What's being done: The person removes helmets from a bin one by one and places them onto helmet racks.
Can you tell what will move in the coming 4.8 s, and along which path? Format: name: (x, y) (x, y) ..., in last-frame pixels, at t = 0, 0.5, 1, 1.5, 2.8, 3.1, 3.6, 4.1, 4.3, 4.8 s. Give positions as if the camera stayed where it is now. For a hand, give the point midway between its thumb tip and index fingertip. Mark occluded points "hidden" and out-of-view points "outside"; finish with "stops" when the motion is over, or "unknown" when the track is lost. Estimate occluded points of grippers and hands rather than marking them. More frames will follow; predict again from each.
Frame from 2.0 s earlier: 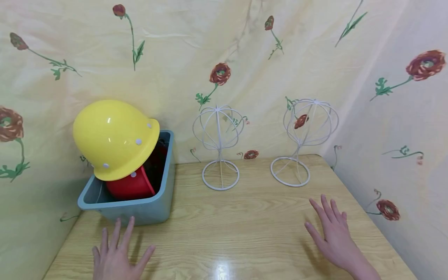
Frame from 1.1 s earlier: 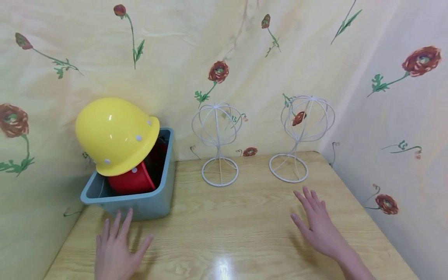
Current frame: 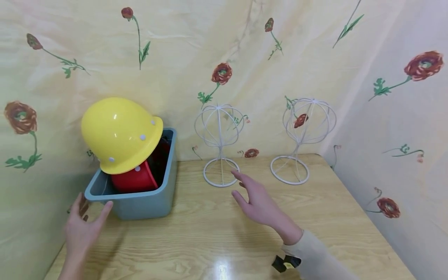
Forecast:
yellow hard hat: (121, 135) (121, 135) (121, 135) (121, 135) (121, 135) (121, 135) (122, 134) (123, 133) (123, 132) (129, 122)
left hand: (100, 197) (107, 186) stops
right hand: (240, 181) (219, 175) (194, 163) (174, 154) (156, 153) (154, 151) (152, 149) (156, 143) (158, 142) (166, 139)

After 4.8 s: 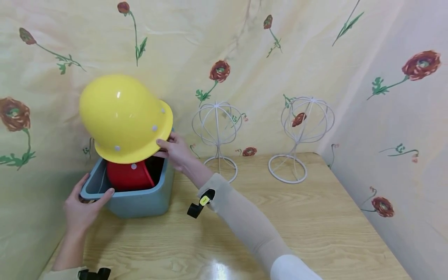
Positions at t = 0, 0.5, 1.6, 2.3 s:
yellow hard hat: (125, 119) (139, 95) (193, 64) (244, 61)
right hand: (163, 137) (180, 124) (230, 101) (274, 97)

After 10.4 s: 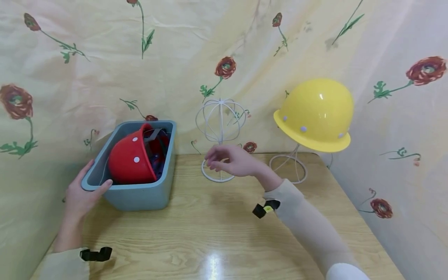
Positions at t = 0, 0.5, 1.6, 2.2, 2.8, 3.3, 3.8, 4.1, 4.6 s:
red hard hat: (134, 158) (134, 158) (134, 158) (134, 158) (134, 157) (135, 157) (133, 156) (131, 149) (134, 139)
right hand: (216, 164) (186, 160) (166, 162) (155, 167) (154, 154) (154, 165) (158, 155) (159, 151) (170, 146)

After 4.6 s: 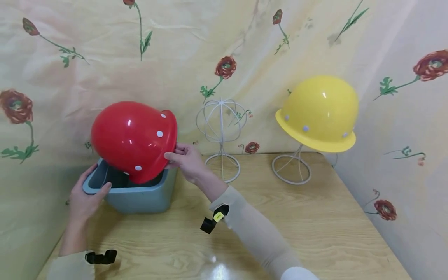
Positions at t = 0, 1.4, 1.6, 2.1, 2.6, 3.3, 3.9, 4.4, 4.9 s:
red hard hat: (135, 142) (169, 91) (175, 86) (188, 79) (201, 77) (218, 74) (228, 75) (230, 79) (228, 83)
right hand: (170, 148) (206, 123) (212, 121) (223, 119) (232, 117) (245, 117) (254, 116) (256, 118) (252, 119)

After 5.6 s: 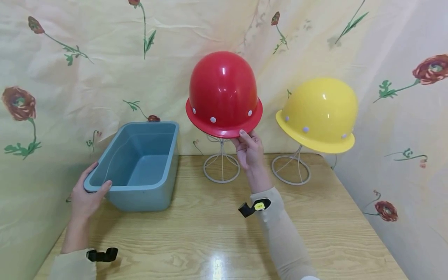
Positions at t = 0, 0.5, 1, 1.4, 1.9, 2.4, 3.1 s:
red hard hat: (223, 96) (224, 100) (223, 104) (222, 110) (221, 113) stops
right hand: (248, 126) (247, 130) (246, 134) (244, 136) (242, 140) (238, 144) (235, 147)

